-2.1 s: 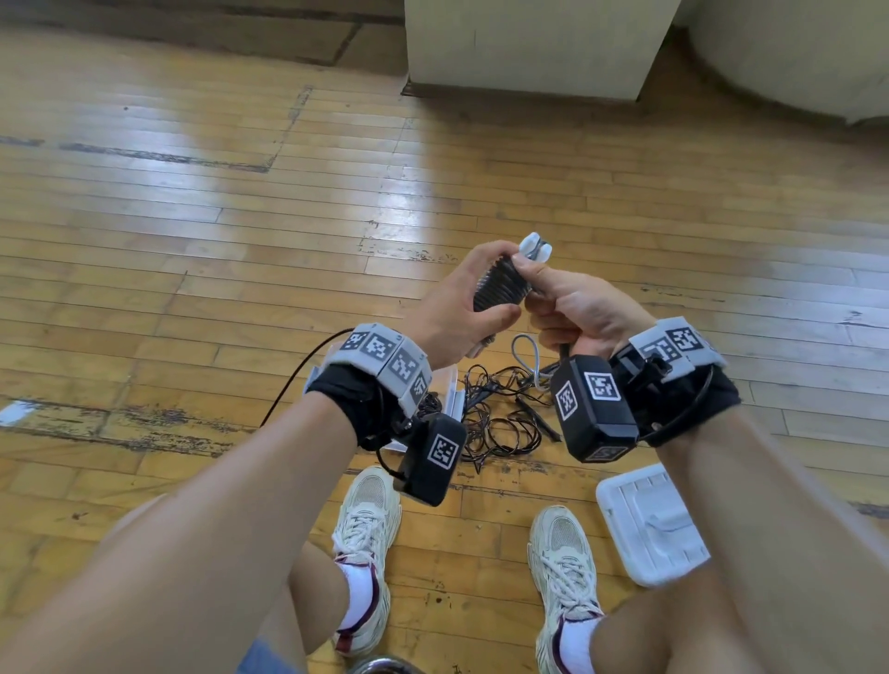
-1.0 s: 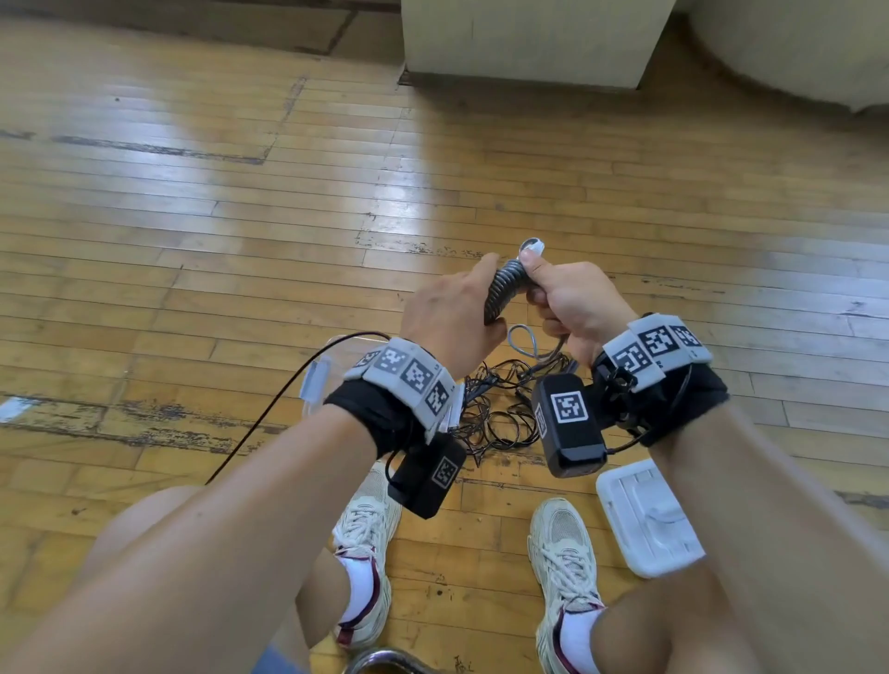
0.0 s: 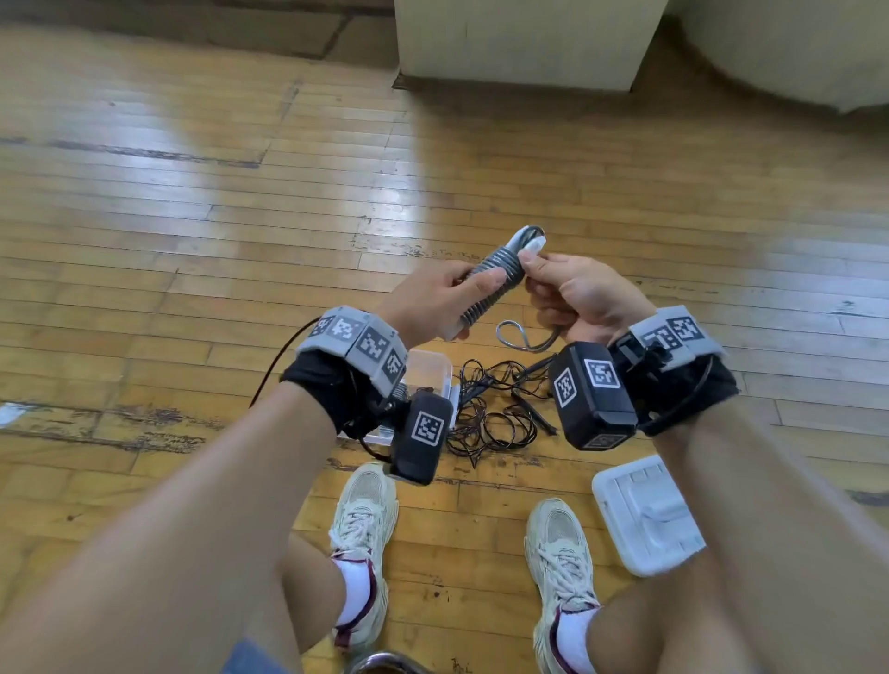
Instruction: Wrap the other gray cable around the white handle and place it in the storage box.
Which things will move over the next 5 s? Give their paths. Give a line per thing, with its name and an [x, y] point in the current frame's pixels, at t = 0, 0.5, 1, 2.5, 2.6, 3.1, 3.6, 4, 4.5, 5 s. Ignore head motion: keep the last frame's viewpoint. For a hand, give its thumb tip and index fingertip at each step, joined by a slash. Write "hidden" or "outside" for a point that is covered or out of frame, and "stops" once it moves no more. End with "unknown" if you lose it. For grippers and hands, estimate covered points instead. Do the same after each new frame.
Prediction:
gray cable with white handles: [495, 278] [475, 273] [488, 282] [483, 298] [483, 300] [480, 294] [455, 291] [451, 285] [449, 286] [472, 280]
left hand: [500, 275]/[486, 293] [494, 292]/[492, 240] [510, 306]/[508, 241] [498, 284]/[507, 262] [498, 297]/[508, 259] [498, 318]/[496, 263] [477, 310]/[473, 263] [478, 296]/[476, 255] [472, 288]/[469, 256] [497, 294]/[490, 245]
right hand: [520, 254]/[514, 268] [509, 277]/[493, 288] [513, 242]/[508, 275] [510, 253]/[494, 287] [515, 255]/[493, 285] [511, 286]/[507, 283] [518, 298]/[484, 294] [510, 289]/[485, 269] [508, 283]/[488, 259] [504, 253]/[508, 293]

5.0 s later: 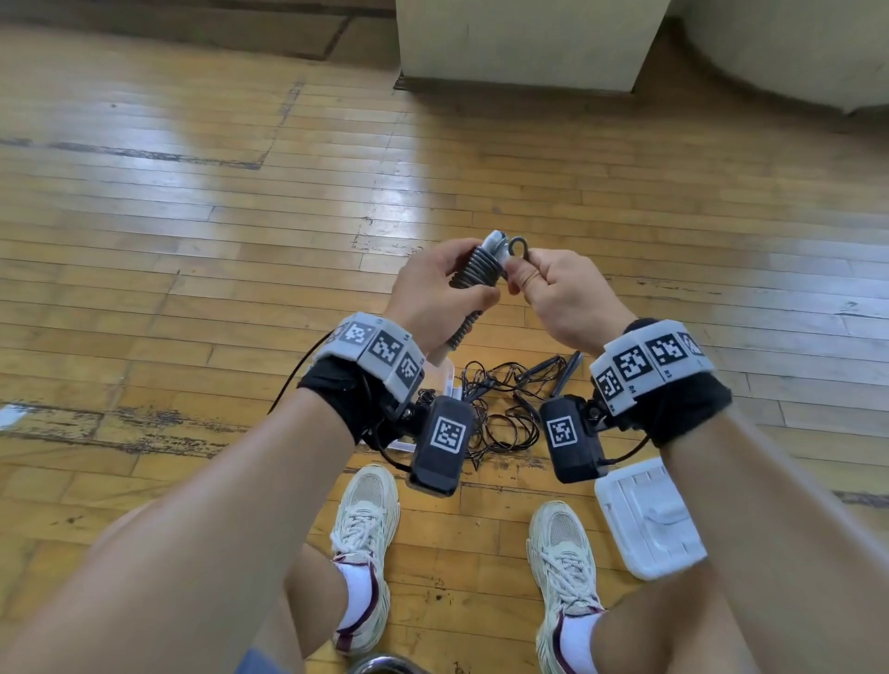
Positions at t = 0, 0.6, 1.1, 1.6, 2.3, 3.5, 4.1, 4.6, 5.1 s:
gray cable with white handles: [475, 282] [497, 281] [476, 313] [481, 330] [470, 319] stops
left hand: [501, 296]/[493, 246] [502, 262]/[516, 258] [490, 259]/[488, 284] [498, 276]/[491, 296] [491, 267]/[492, 281] [488, 271]/[488, 291] [486, 272]/[487, 289] [485, 270]/[488, 287] [495, 271]/[497, 287]
right hand: [507, 255]/[511, 295] [511, 266]/[527, 303] [500, 274]/[516, 278] [506, 276]/[522, 291] [503, 277]/[507, 289] [503, 269]/[513, 272] [498, 280]/[508, 278] [499, 278]/[500, 268] [509, 272]/[518, 269]

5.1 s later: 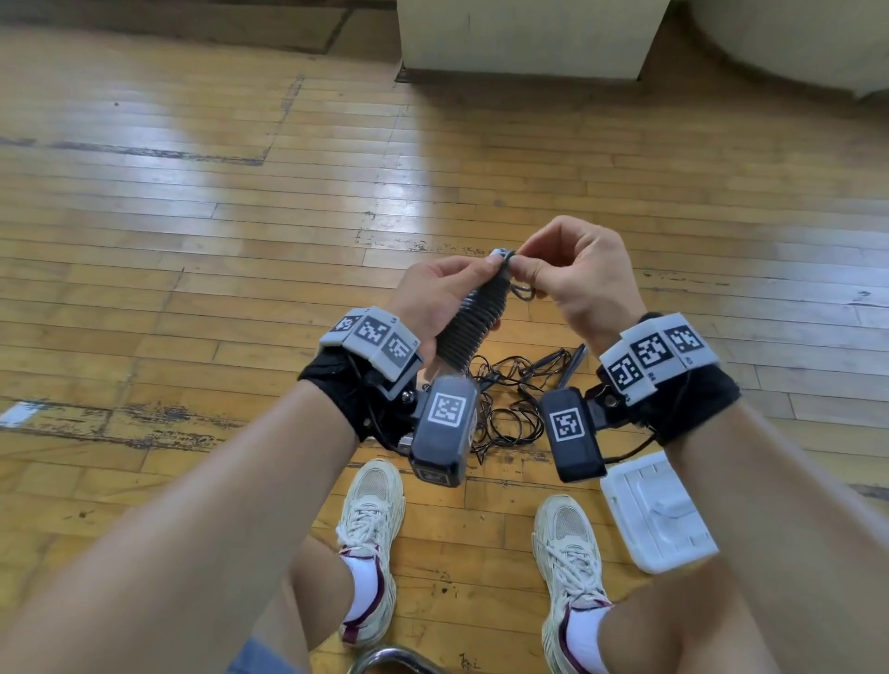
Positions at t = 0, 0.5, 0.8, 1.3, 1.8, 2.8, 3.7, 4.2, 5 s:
gray cable with white handles: [474, 314] [467, 310] [483, 292] [481, 321] [500, 325] [477, 312] [462, 304] [453, 298] [414, 371]
left hand: [496, 264]/[499, 280] [494, 265]/[493, 270] [506, 288]/[497, 278] [503, 341]/[493, 336] [512, 360]/[512, 323] [489, 250]/[502, 267] [458, 244]/[481, 276] [440, 248]/[460, 263] [365, 346]/[363, 353]
right hand: [510, 265]/[519, 261] [505, 260]/[498, 249] [496, 278]/[499, 270] [487, 295]/[484, 296] [522, 290]/[514, 283] [508, 282]/[493, 286] [487, 292]/[479, 271] [440, 319]/[447, 271] [387, 374]/[409, 346]

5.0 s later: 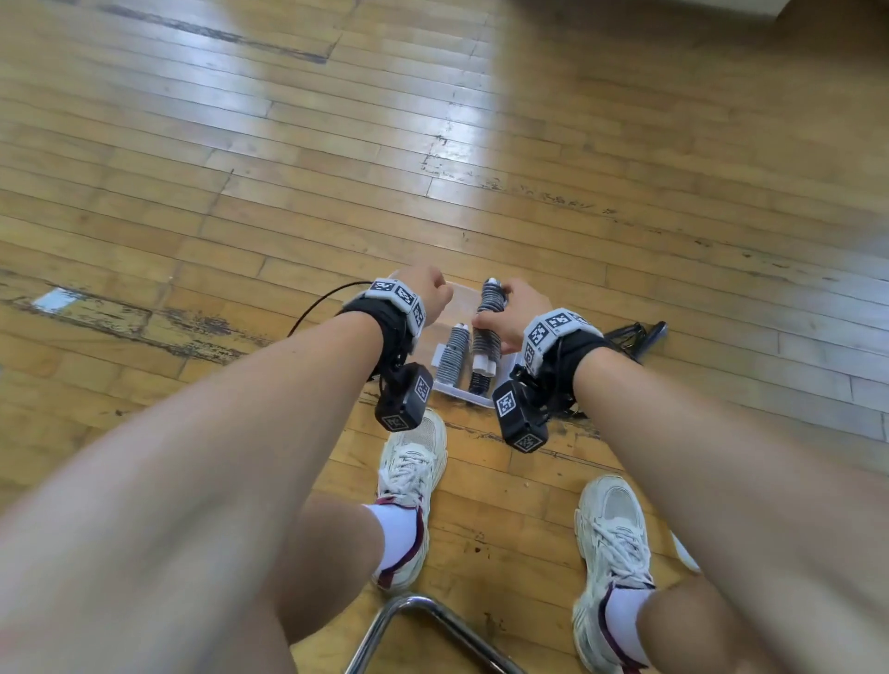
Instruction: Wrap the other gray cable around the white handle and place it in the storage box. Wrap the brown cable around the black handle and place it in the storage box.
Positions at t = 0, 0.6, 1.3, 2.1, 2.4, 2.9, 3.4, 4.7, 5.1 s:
gray cable with white handles: [489, 322] [476, 345] [472, 361] [476, 342] [476, 342] [476, 342] hidden hidden hidden
brown cable with black handles: [585, 393] [585, 393] [585, 393] [585, 393] [610, 388] [619, 385] [668, 372] [780, 439] [714, 396]
left hand: [447, 286]/[440, 293] [436, 314]/[427, 321] [475, 318]/[468, 295] [568, 356]/[560, 351] [583, 370]/[576, 362] [582, 376]/[574, 367] [621, 339]/[611, 339] [703, 216]/[688, 247] [634, 256]/[618, 254]
right hand: [470, 322]/[494, 293] [468, 350]/[493, 324] [476, 320]/[489, 312] [623, 398]/[622, 393] [625, 411]/[622, 403] [613, 402]/[616, 402] [666, 315]/[663, 321] [718, 266]/[709, 274] [697, 238]/[683, 275]

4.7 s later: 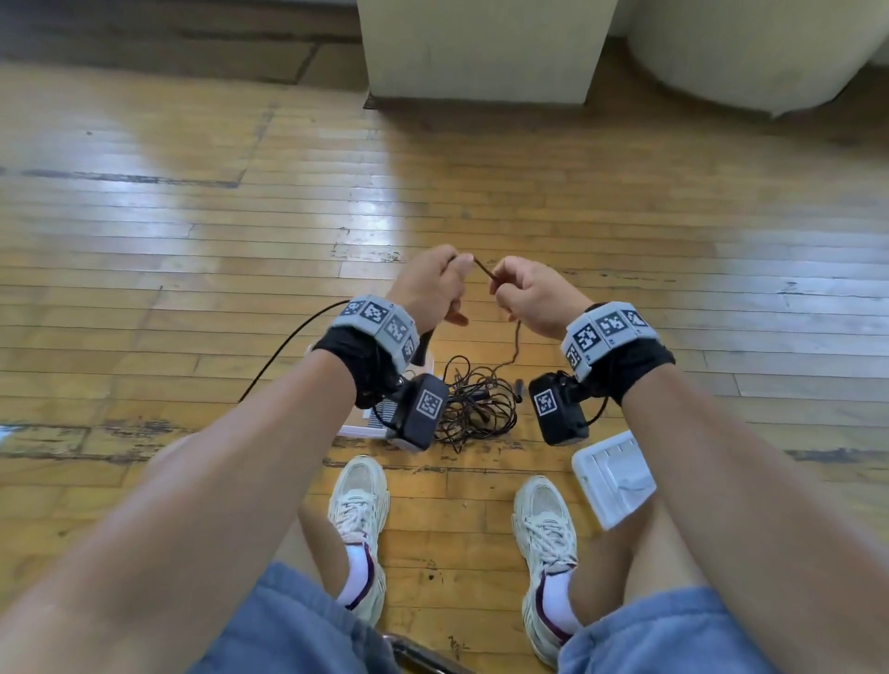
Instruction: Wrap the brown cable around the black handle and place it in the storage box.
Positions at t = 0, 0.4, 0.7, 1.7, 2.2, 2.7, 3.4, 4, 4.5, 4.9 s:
brown cable with black handles: [483, 375] [470, 366] [448, 346] [455, 347] [457, 340] [442, 329] [453, 330] [466, 344] [466, 330] [469, 332]
left hand: [467, 259]/[467, 280] [447, 292]/[438, 293] [474, 310]/[469, 323] [454, 296]/[449, 289] [463, 259]/[465, 276] [420, 237]/[430, 248] [472, 306]/[470, 310] [440, 241]/[450, 251] [476, 315]/[480, 314] [478, 287]/[475, 299]
right hand: [493, 288]/[489, 294] [483, 273]/[485, 298] [488, 210]/[469, 235] [477, 258]/[467, 270] [479, 278]/[460, 277] [471, 303]/[465, 289] [493, 230]/[473, 238] [471, 321]/[468, 330] [485, 238]/[479, 245] [496, 261]/[480, 249]

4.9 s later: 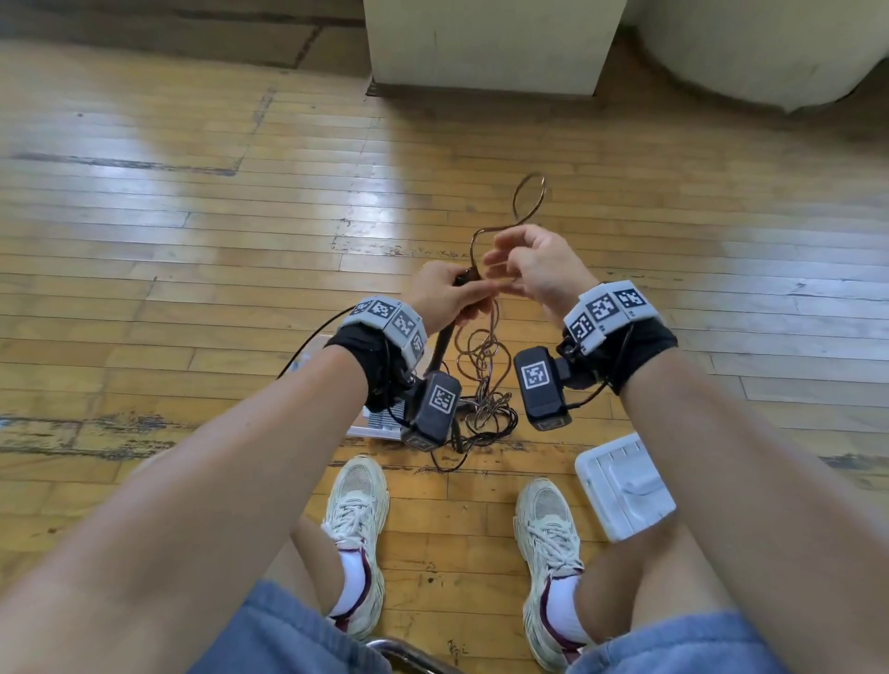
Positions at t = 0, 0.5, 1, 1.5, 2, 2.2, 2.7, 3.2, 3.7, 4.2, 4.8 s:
brown cable with black handles: [479, 336] [489, 338] [475, 337] [474, 328] [480, 312] [477, 305] [486, 320] [482, 307] [473, 323] [481, 305] [490, 307]
left hand: [489, 288]/[484, 300] [456, 258]/[458, 269] [488, 299]/[479, 309] [474, 259]/[473, 280] [452, 259]/[447, 271] [484, 264]/[465, 291] [472, 267]/[472, 289] [449, 250]/[460, 264] [453, 243]/[464, 264] [475, 253]/[465, 269] [432, 237]/[446, 254]
right hand: [508, 261]/[492, 248] [496, 286]/[491, 303] [482, 266]/[473, 252] [478, 321]/[479, 327] [485, 290]/[485, 291] [482, 298]/[476, 291] [477, 312]/[482, 312] [495, 287]/[509, 305] [463, 300]/[474, 293] [490, 289]/[499, 280] [532, 311]/[526, 309]

